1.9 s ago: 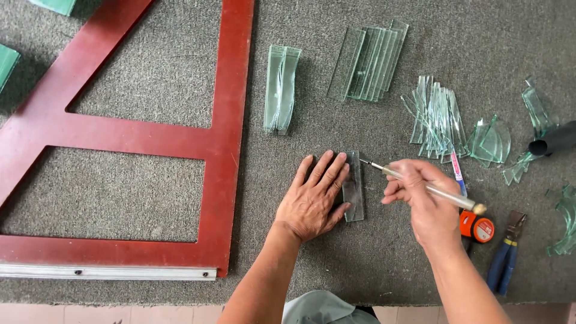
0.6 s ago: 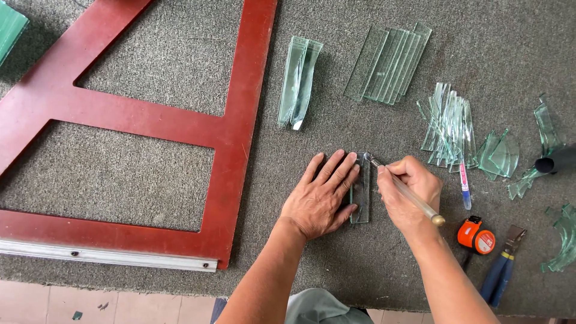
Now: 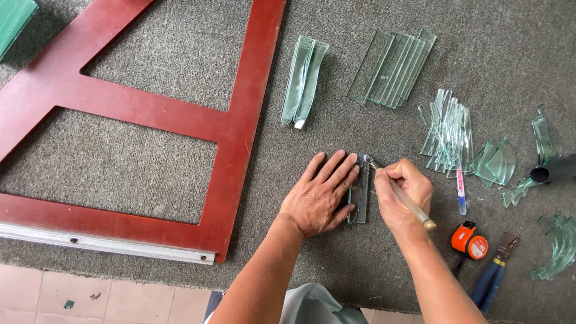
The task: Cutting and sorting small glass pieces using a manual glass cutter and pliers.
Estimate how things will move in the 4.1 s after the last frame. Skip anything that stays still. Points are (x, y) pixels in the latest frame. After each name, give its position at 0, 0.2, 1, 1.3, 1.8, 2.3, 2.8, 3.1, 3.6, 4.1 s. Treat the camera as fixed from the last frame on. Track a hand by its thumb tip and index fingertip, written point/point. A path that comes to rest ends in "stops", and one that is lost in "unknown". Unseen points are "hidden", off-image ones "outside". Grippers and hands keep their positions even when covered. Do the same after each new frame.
pen-style glass cutter: (400, 193) (396, 194) (396, 202) (397, 208) (401, 213) (402, 222) (403, 231) (401, 236) (395, 249) (389, 261)
right hand: (382, 172)/(383, 179) (380, 172)/(380, 182) (379, 180)/(380, 190) (378, 184)/(380, 196) (380, 191)/(383, 204) (381, 195)/(389, 210) (380, 202)/(389, 219) (382, 208)/(389, 224) (375, 224)/(387, 237) (371, 234)/(380, 243)

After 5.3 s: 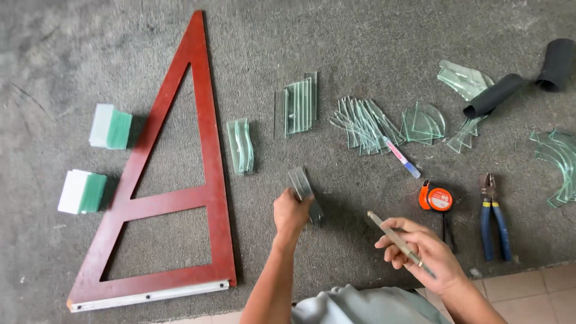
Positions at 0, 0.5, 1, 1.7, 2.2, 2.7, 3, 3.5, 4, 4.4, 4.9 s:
pen-style glass cutter: (400, 244) hidden hidden (403, 217) (399, 220) (385, 205) (373, 177) stops
blue-handled pliers: (492, 216) (492, 216) (492, 216) (492, 216) (492, 216) (492, 216) (492, 216) (502, 247) outside outside (354, 322)
clear glass strip: (304, 192) (368, 193) (362, 190) (351, 184) (352, 186) (352, 191) (337, 199) (350, 243) (352, 268) (352, 261) (349, 258)
left hand: (309, 199)/(300, 199) (376, 211)/(376, 212) (320, 192)/(317, 187) (351, 192)/(353, 202) (352, 193)/(355, 204) (348, 198)/(352, 207) (337, 212)/(339, 215) (341, 246)/(338, 249) (345, 270)/(334, 256) (340, 265)/(338, 258) (336, 264)/(335, 256)

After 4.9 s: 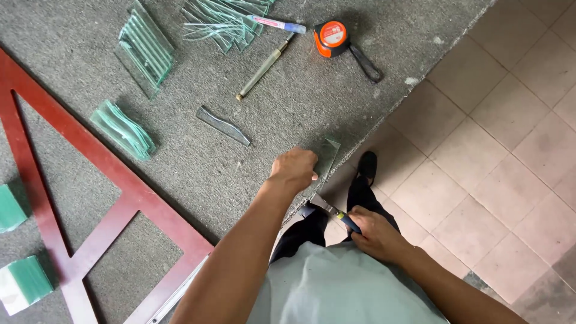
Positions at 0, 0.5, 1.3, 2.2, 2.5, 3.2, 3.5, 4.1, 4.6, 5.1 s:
blue-handled pliers: (344, 218) (343, 220) (344, 232) (354, 217) (354, 217) (350, 218) (350, 217) (347, 218) (344, 221) (351, 225)
clear glass strip: (323, 162) (325, 165) (319, 166) (322, 185) (319, 187) (317, 189) (319, 186) (309, 188) (310, 195) (319, 190)
thin glass offcut: hidden hidden hidden hidden hidden hidden hidden (318, 186) (316, 193) (325, 205)
left hand: (314, 178)/(310, 171) (314, 180)/(307, 172) (313, 182)/(306, 184) (312, 187)/(301, 177) (313, 187)/(303, 182) (313, 186)/(302, 171) (319, 185)/(302, 174) (312, 162)/(293, 146) (328, 151)/(311, 121) (323, 157)/(309, 126)
right hand: (352, 235)/(350, 233) (351, 231)/(348, 231) (353, 243)/(350, 243) (354, 236)/(347, 234) (355, 233)/(352, 235) (352, 231)/(351, 233) (354, 234)/(345, 222) (352, 231)/(345, 231) (348, 234)/(344, 230) (363, 244)/(350, 226)

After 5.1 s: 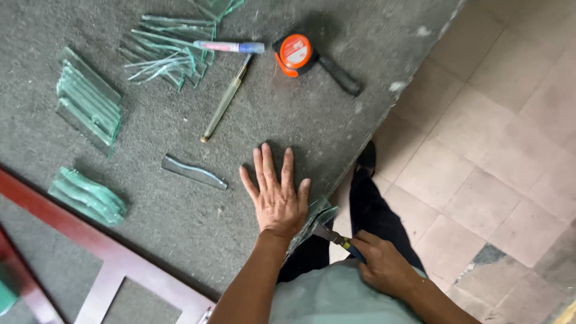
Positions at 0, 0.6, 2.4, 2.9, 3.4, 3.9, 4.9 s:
blue-handled pliers: (349, 247) (370, 43) (420, 12) (397, 13) (374, 11) stops
clear glass strip: (309, 219) (326, 190) (82, 172) (101, 159) (81, 174) (119, 182) (98, 195)
thin glass offcut: (322, 220) (292, 70) (201, 75) stops
left hand: (308, 180)/(287, 149) (334, 188)/(322, 169) (99, 176)/(87, 181) (116, 164)/(74, 155) (95, 168)/(52, 184) (110, 191)/(111, 184) (93, 198)/(93, 197)
right hand: (366, 262)/(350, 244) (385, 56)/(389, 56) (423, 35)/(427, 26) (397, 27)/(400, 10) (231, 91)/(212, 84) (240, 134)/(226, 131) (246, 125)/(234, 122)

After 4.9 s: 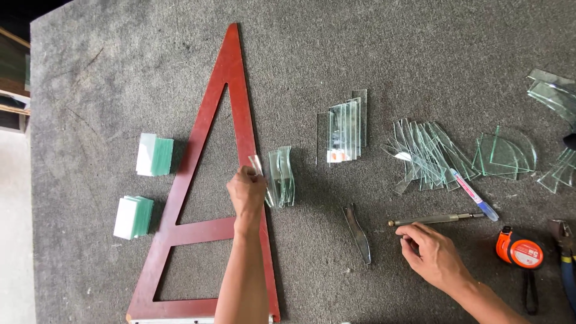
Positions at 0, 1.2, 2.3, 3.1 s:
pen-style glass cutter: (435, 220) (435, 220) (435, 220) (413, 244)
clear glass strip: (261, 178) (278, 176) hidden hidden
clear glass strip: (324, 139) (324, 139) (321, 137) (361, 242)
left hand: (256, 178)/(257, 176) (284, 168)/(274, 175) (326, 145)/(315, 149) (358, 237)/(351, 240)
right hand: (404, 245)/(398, 235) (409, 240)/(404, 235) (439, 241)/(437, 221) (407, 261)/(407, 256)

